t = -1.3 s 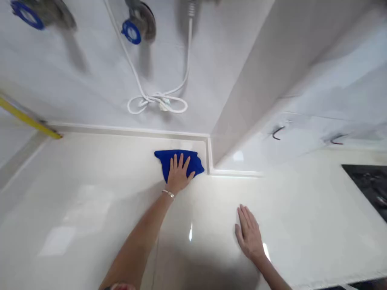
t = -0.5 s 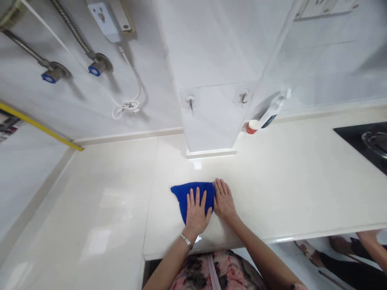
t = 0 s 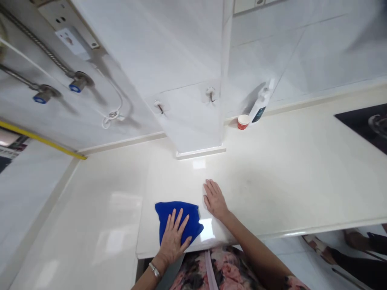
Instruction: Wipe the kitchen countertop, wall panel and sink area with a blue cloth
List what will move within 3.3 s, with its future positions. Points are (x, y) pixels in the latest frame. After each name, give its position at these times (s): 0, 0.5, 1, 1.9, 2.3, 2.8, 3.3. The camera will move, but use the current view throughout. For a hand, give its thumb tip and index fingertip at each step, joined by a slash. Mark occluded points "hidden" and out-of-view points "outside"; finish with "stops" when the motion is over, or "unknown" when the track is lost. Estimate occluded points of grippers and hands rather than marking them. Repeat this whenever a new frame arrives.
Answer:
blue cloth: (178, 221) (199, 181) (207, 162) (228, 216) (195, 212) (181, 212) (224, 209)
left hand: (189, 234)/(189, 216) (209, 191)/(208, 176) (219, 170)/(215, 156) (237, 243)/(245, 224) (205, 230)/(208, 213) (192, 227)/(195, 211) (231, 229)/(241, 215)
right hand: (207, 195)/(204, 183) (256, 229)/(252, 213) (260, 237)/(254, 225) (249, 239)/(240, 224) (209, 222)/(202, 213) (196, 221)/(191, 210) (239, 227)/(237, 213)

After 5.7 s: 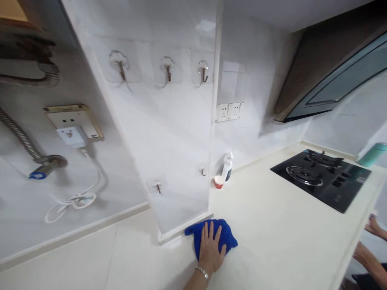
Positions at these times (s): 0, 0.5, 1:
blue cloth: (212, 236) (216, 234) (212, 278)
left hand: (223, 246)/(220, 226) (228, 249)/(223, 226) outside/(224, 267)

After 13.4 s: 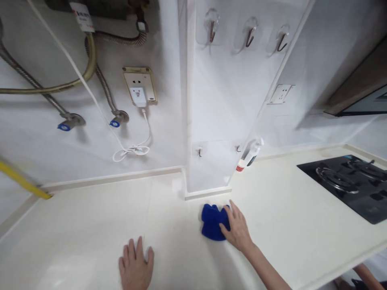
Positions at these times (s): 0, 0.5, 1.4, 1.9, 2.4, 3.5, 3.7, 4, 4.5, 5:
blue cloth: (215, 222) (227, 203) (181, 212) (216, 184) (196, 191) (206, 201) (202, 197) (199, 201) (167, 225) (203, 201)
right hand: (223, 224)/(222, 210) (230, 198)/(231, 193) (186, 201)/(184, 199) (220, 181)/(226, 178) (190, 196)/(192, 188) (208, 191)/(210, 188) (200, 194)/(204, 190) (194, 199)/(196, 193) (167, 210)/(164, 212) (202, 197)/(202, 192)

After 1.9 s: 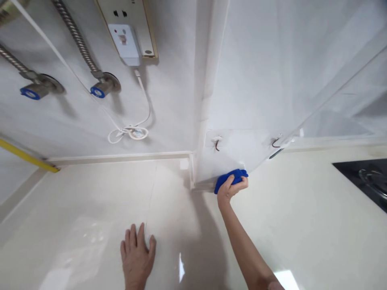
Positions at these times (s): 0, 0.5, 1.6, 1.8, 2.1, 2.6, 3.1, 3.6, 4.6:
blue cloth: (230, 179) (205, 183) (215, 195) (211, 189) (206, 193) (169, 218) (211, 195) (191, 197) (195, 195)
right hand: (235, 177)/(244, 174) (197, 187)/(200, 179) (219, 186)/(221, 181) (209, 186)/(213, 182) (201, 190)/(204, 184) (169, 203)/(167, 202) (211, 191)/(211, 185) (181, 197)/(179, 186) (187, 195)/(184, 186)

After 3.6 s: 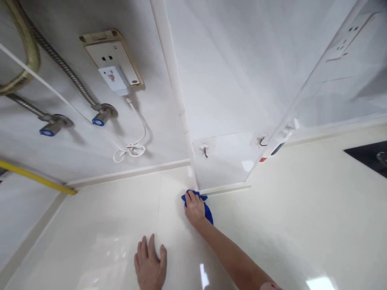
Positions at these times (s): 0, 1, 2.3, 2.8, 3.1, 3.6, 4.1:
blue cloth: (197, 204) (200, 201) (240, 171) (251, 195) (304, 154) (296, 103) (269, 115)
right hand: (186, 205)/(184, 194) (192, 203)/(189, 193) (238, 170)/(241, 163) (249, 178)/(245, 175) (319, 126)/(300, 123) (314, 66)/(296, 57) (277, 84)/(262, 82)

